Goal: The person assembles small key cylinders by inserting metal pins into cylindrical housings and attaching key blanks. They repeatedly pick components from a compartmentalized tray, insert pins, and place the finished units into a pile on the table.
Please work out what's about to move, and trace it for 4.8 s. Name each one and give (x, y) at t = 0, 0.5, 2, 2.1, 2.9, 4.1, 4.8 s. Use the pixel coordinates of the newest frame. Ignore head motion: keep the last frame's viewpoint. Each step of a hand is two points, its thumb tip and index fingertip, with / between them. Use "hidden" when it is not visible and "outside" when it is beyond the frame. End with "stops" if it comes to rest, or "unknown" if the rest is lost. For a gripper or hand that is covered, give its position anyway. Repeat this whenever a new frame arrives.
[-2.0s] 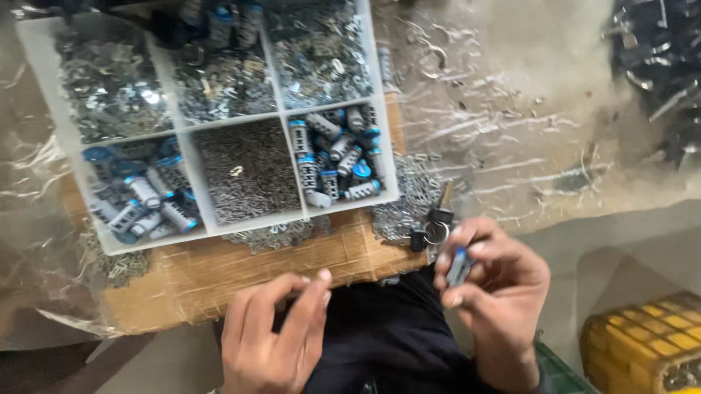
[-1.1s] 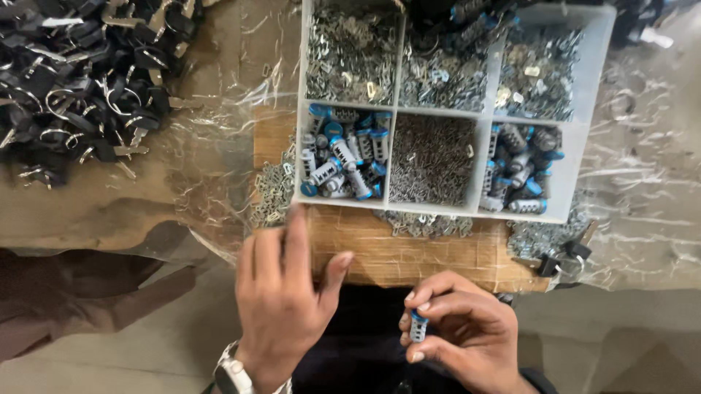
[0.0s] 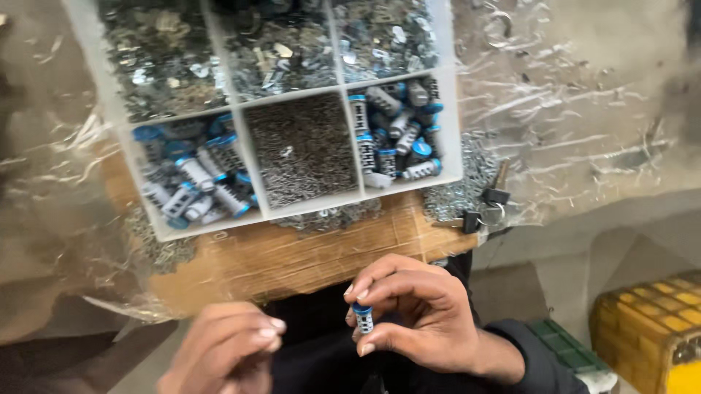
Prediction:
grey lock cylinder with blue cap: (364, 317) (410, 305) (351, 348) (347, 327) (393, 299) (387, 304) (374, 293)
left hand: (285, 310)/(271, 314) (403, 302)/(396, 298) (351, 342)/(335, 324) (335, 328)/(317, 308) (382, 310)/(384, 301) (331, 299)/(337, 281) (353, 316)/(349, 309)
right hand: (370, 331)/(364, 299) (411, 319)/(412, 286) (362, 363)/(348, 329) (357, 347)/(344, 310) (392, 322)/(393, 279) (388, 321)/(385, 282) (376, 313)/(376, 276)

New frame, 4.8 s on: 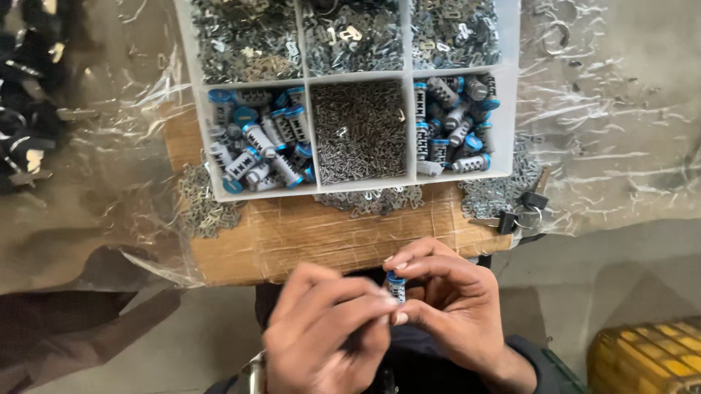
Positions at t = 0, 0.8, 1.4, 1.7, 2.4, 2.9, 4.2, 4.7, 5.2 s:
grey lock cylinder with blue cap: (396, 288) (392, 305) (393, 306) (402, 298) (419, 313) (483, 299) (444, 293) (415, 288) (419, 290)
left hand: (382, 304)/(382, 294) (295, 260)/(228, 218) (284, 280)/(276, 251) (258, 244)/(254, 238) (407, 328)/(419, 319) (440, 246)/(441, 216) (362, 268)/(368, 262) (399, 309)/(396, 303) (401, 308)/(429, 295)
right hand: (396, 307)/(400, 271) (393, 326)/(392, 286) (397, 323)/(395, 289) (402, 319)/(406, 284) (419, 337)/(421, 299) (478, 319)/(487, 279) (437, 316)/(450, 274) (412, 310)/(421, 272) (416, 317)/(424, 274)

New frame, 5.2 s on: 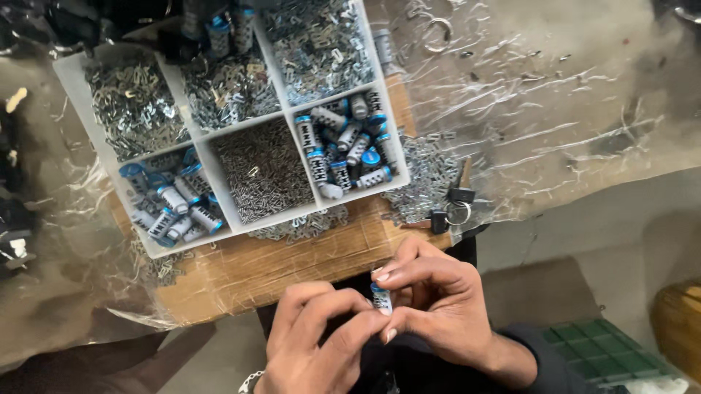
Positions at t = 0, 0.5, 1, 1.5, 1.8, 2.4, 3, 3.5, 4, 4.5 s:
grey lock cylinder with blue cap: (381, 299) (511, 263) (534, 207) (320, 280) (352, 284) hidden hidden hidden hidden hidden
pair of black-headed keys on a ring: (453, 210) (457, 208) (449, 233) (231, 307) (295, 319) hidden hidden hidden hidden hidden
grey lock cylinder with blue cap: hidden hidden hidden hidden hidden hidden hidden (366, 126) (325, 165) (320, 172)
left hand: (362, 320)/(375, 306) (432, 260)/(436, 227) (445, 241)/(444, 219) (287, 291)/(275, 283) (311, 308)/(310, 293) unknown
right hand: (382, 326)/(383, 283) (525, 276)/(513, 242) (557, 210)/(542, 186) (327, 282)/(321, 268) (375, 274)/(365, 269) (375, 216)/(364, 164) (350, 134)/(345, 109) (370, 143)/(363, 106) (327, 190)/(318, 141) (330, 189)/(320, 156)

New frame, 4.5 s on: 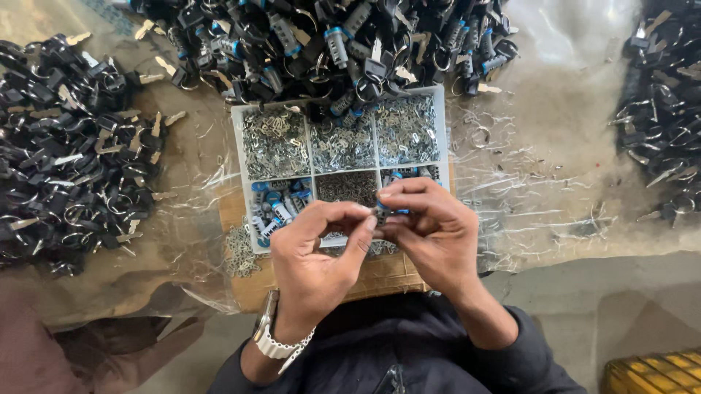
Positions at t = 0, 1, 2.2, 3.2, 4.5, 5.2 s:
grey lock cylinder with blue cap: (381, 212) (375, 240) (380, 209) (383, 197) (388, 193) (383, 198)
left hand: (369, 222)/(362, 209) (373, 245)/(361, 219) (369, 206)/(360, 197) (354, 206)/(354, 192) (359, 209)/(356, 190) (352, 211)/(353, 198)
right hand: (384, 226)/(386, 202) (379, 252)/(385, 232) (375, 222)/(382, 198) (383, 214)/(389, 183) (387, 213)/(394, 176) (390, 208)/(387, 183)

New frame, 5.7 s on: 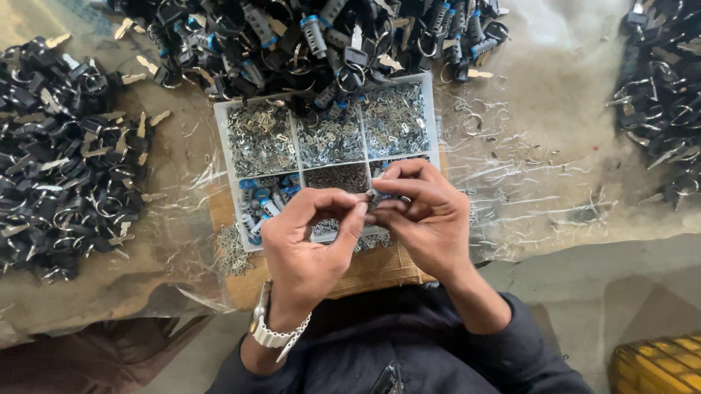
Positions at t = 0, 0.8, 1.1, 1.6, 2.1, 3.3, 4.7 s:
grey lock cylinder with blue cap: (373, 198) (398, 206) (493, 281) (453, 288) (502, 288) (418, 309) (407, 348)
pair of black-headed keys on a ring: hidden hidden hidden (592, 112) (549, 170) stops
pair of black-headed keys on a ring: hidden hidden hidden hidden (410, 325) (473, 248) (473, 248)
left hand: (358, 206)/(352, 198) (330, 193)/(315, 179) (565, 158)/(572, 156) (563, 95)/(556, 94) (395, 321)/(403, 311) (289, 293)/(281, 276) (410, 343)/(402, 325)
right hand: (376, 211)/(375, 185) (396, 232)/(399, 196) (483, 300)/(502, 274) (446, 304)/(458, 279) (495, 302)/(513, 276) (415, 333)/(421, 293) (413, 367)/(409, 336)

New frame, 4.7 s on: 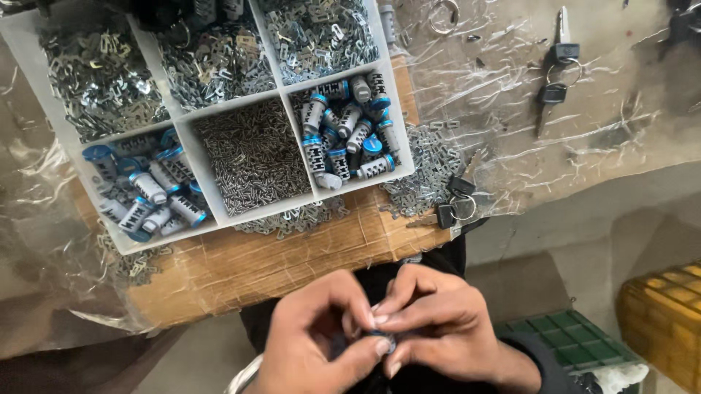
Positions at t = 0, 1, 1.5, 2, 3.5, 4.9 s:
grey lock cylinder with blue cap: (386, 340) (383, 306) (366, 316) (398, 313) (342, 322) (422, 301)
left hand: (388, 336)/(374, 316) (373, 313)/(368, 302) (342, 335)/(356, 324) (350, 273)/(341, 243) (241, 314)/(236, 293) (369, 272)/(366, 234)
right hand: (397, 360)/(387, 324) (384, 327)/(383, 291) (366, 341)/(360, 303) (395, 336)/(398, 296) (351, 339)/(340, 303) (422, 327)/(424, 282)

